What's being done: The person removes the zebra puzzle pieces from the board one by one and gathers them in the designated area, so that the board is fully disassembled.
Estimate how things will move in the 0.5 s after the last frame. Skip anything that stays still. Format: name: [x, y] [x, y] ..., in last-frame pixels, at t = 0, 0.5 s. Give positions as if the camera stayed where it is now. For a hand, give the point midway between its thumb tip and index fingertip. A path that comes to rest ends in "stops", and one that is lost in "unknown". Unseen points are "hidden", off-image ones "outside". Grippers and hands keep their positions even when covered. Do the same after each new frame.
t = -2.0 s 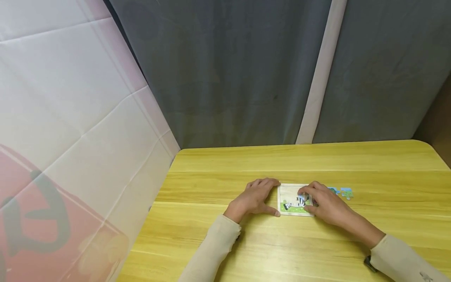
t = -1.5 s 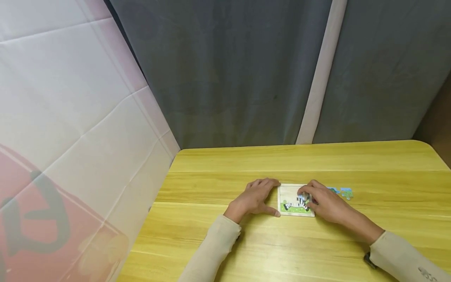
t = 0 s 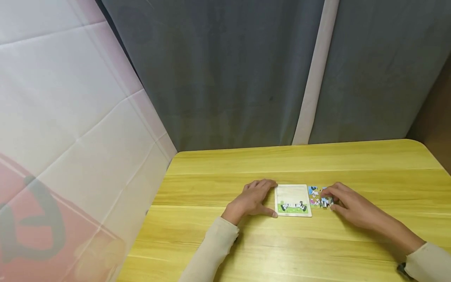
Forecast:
zebra puzzle piece with striped rump: [326, 202] [342, 204]
right hand: [315, 200] [327, 203]

